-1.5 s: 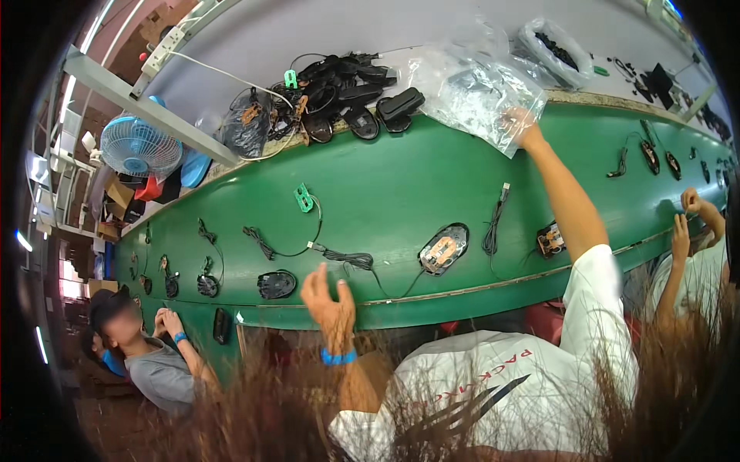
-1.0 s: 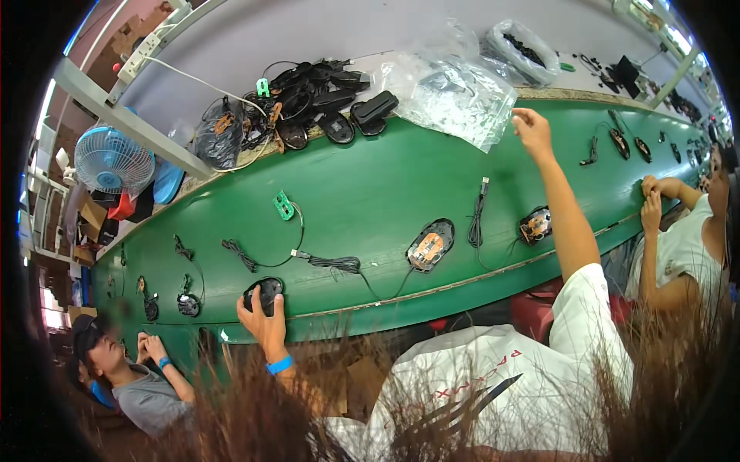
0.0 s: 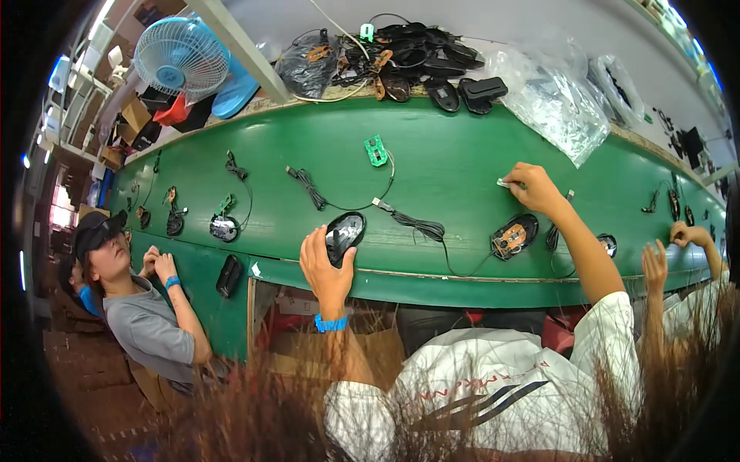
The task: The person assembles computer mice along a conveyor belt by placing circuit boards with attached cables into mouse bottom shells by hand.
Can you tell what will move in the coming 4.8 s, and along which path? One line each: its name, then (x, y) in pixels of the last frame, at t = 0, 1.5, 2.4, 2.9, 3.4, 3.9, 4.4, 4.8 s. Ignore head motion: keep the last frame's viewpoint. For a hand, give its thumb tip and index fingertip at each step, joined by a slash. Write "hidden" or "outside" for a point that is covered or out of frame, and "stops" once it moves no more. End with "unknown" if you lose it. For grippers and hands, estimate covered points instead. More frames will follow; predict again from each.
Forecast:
black mouse bottom shell: (343, 237) (351, 238) (354, 247) (354, 247) (357, 237) (368, 228) (369, 225) (376, 225)
circuit board with USB cable: (376, 151) (384, 150) (282, 206) (266, 184) (239, 149) (238, 154) (266, 153) (268, 153)
left hand: (351, 250)/(324, 226) (361, 254)/(339, 232) (277, 209)/(277, 204) (272, 191)/(264, 177) (362, 255)/(329, 218) (352, 217)/(302, 181) (379, 243)/(364, 227) (370, 237)/(339, 218)
right hand: (510, 187)/(504, 181) (388, 157)/(401, 147) (308, 213)/(298, 205) (283, 190)/(272, 178) (264, 159)/(243, 136) (263, 175)/(245, 149) (287, 171)/(272, 146) (292, 173)/(276, 146)

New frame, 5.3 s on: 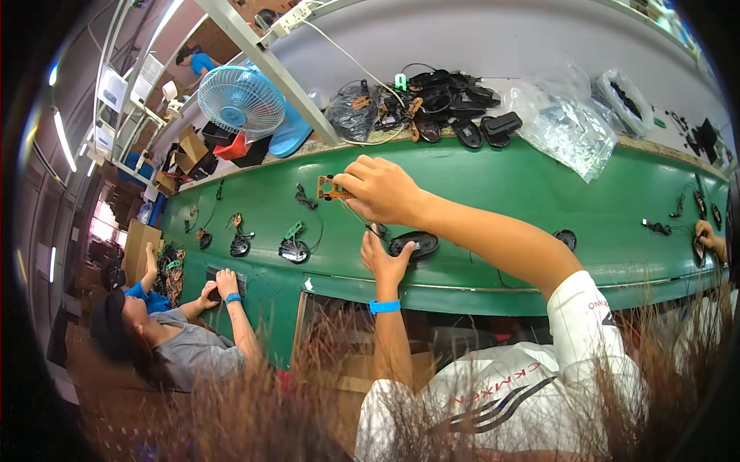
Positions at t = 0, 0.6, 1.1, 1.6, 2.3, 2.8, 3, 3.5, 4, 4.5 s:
circuit board with USB cable: (333, 188) (335, 189) (338, 187) (359, 195) (400, 205) (403, 205) (406, 209) (427, 227) (428, 238) (430, 239)
right hand: (348, 204)/(340, 185) (351, 205)/(343, 184) (353, 203)/(346, 183) (373, 208)/(367, 193) (408, 218)/(406, 203) (410, 218)/(410, 204) (416, 222)/(410, 206) (436, 240)/(432, 224) (435, 250)/(432, 234) (433, 248)/(435, 236)

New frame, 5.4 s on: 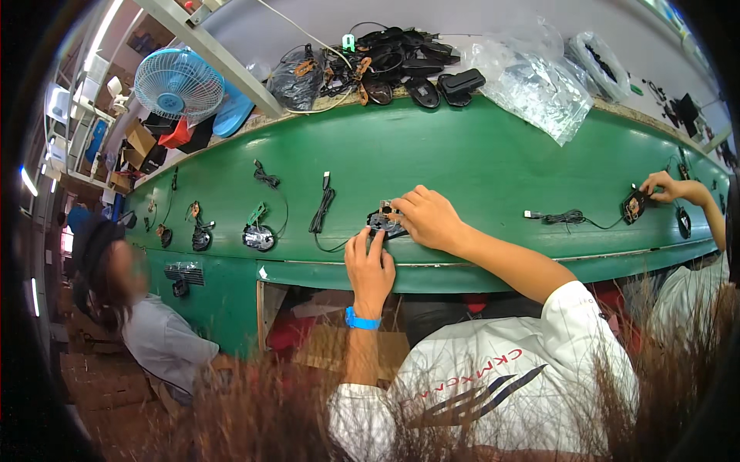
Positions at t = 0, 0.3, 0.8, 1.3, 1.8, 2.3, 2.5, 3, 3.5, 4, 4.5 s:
black mouse bottom shell: (388, 224) (390, 225) (393, 226) (395, 225) (399, 226) (399, 226) (399, 226) (403, 224) (407, 224) stops
circuit board with USB cable: (392, 210) (392, 213) (394, 214) (396, 214) (398, 214) (401, 213) (402, 213) (404, 213) (409, 212) (405, 221) (406, 223)
left hand: (381, 252)/(380, 232) (386, 252)/(384, 231) (393, 252)/(386, 233) (395, 254)/(388, 233) (370, 236)/(367, 230) (372, 234)/(372, 231) (371, 236)/(372, 229) (383, 247)/(383, 229) (398, 253)/(400, 230) (401, 254)/(402, 232) (396, 258)/(402, 235)
right hand: (401, 221)/(396, 206) (403, 222)/(398, 211) (412, 225)/(401, 217) (412, 225)/(401, 218) (414, 226)/(405, 217) (415, 225)/(407, 216) (417, 225)/(408, 216) (417, 224)/(409, 215) (424, 222)/(413, 215) (422, 229)/(408, 225) (425, 231)/(414, 227)

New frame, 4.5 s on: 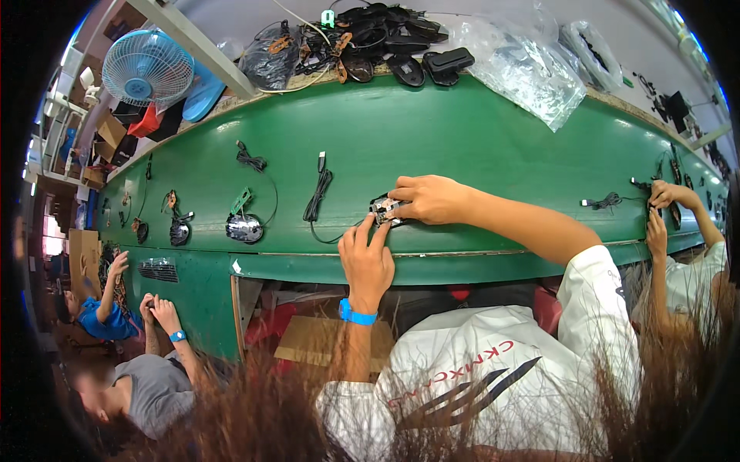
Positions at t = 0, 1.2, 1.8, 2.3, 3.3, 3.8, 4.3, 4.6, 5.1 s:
black mouse bottom shell: (391, 209) (403, 208) (406, 207) (419, 209) (426, 203) (439, 197) (448, 192) stops
circuit board with USB cable: (387, 209) (408, 208) (405, 211) (419, 213) (427, 205) (440, 201) (445, 193) stops
left hand: (377, 247)/(383, 222) (391, 222)/(393, 217) (396, 226)/(399, 215) (413, 226)/(411, 213) (404, 227)/(406, 214) (416, 216)/(415, 200) (414, 218)/(416, 201) (381, 229)/(377, 214) (347, 236)/(340, 227)
right hand: (407, 217)/(395, 214) (429, 220)/(414, 212) (434, 222)/(412, 208) (446, 223)/(428, 211) (425, 231)/(419, 221) (459, 220)/(446, 206) (477, 204)/(471, 188) (480, 204)/(474, 188) (552, 104)/(550, 101)

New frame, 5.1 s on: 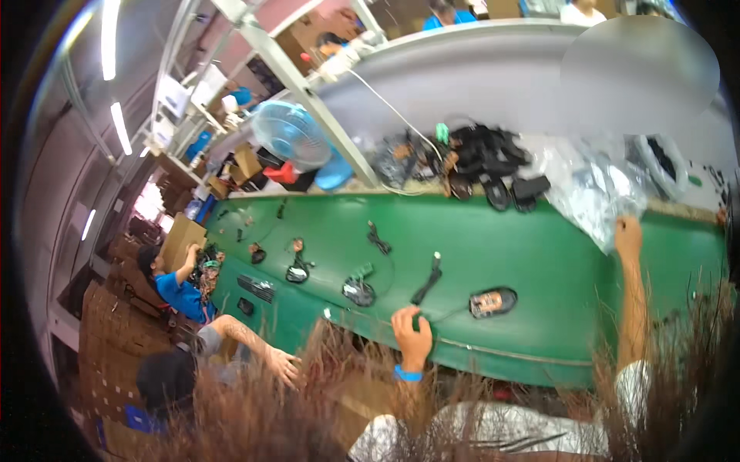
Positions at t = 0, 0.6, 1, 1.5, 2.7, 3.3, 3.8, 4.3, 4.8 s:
black mouse bottom shell: (358, 292) (358, 292) (358, 292) (358, 292) (358, 292) (358, 292) (373, 294) stops
small clear plastic lens: hidden hidden (614, 238) (505, 305) (358, 293) (368, 291) hidden hidden hidden
left hand: (423, 317)/(420, 309) (424, 316)/(421, 308) (423, 316)/(421, 307) (505, 336)/(502, 314) (354, 292)/(353, 287) (368, 294)/(366, 291) (368, 295)/(365, 289) (372, 295)/(371, 292) (369, 294)/(367, 288)
right hand: (621, 224)/(619, 220) (611, 234)/(611, 229) (615, 236)/(616, 231) (516, 299)/(510, 294) (544, 344)/(542, 338) stops

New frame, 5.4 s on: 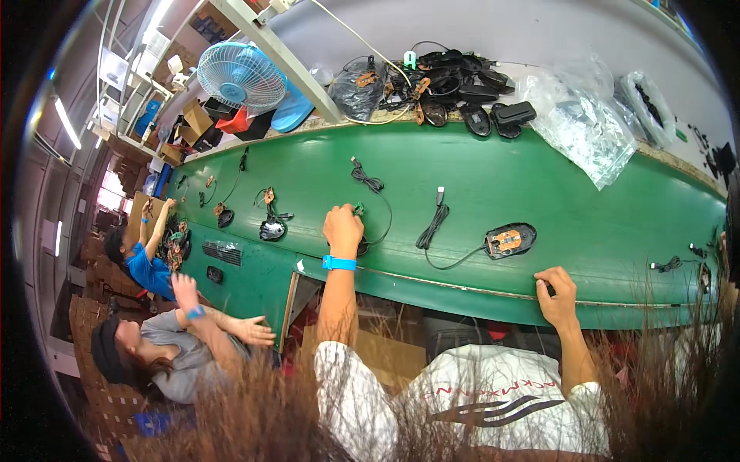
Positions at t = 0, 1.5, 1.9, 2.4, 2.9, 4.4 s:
black mouse bottom shell: (360, 246) (371, 240) (386, 237) (398, 228) stops
circuit board with USB cable: (355, 211) (368, 190) (357, 190) (358, 190) (360, 198) (407, 224)
left hand: (356, 217)/(349, 209) (384, 250)/(357, 224) (397, 252)/(375, 229) (412, 242)/(396, 228) (398, 234)/(378, 218) (379, 241)/(377, 239)
right hand: (541, 283)/(539, 277) (389, 204)/(387, 189) (379, 205)/(377, 192) (381, 205)/(380, 191) (381, 212)/(381, 200) (413, 232)/(411, 224)

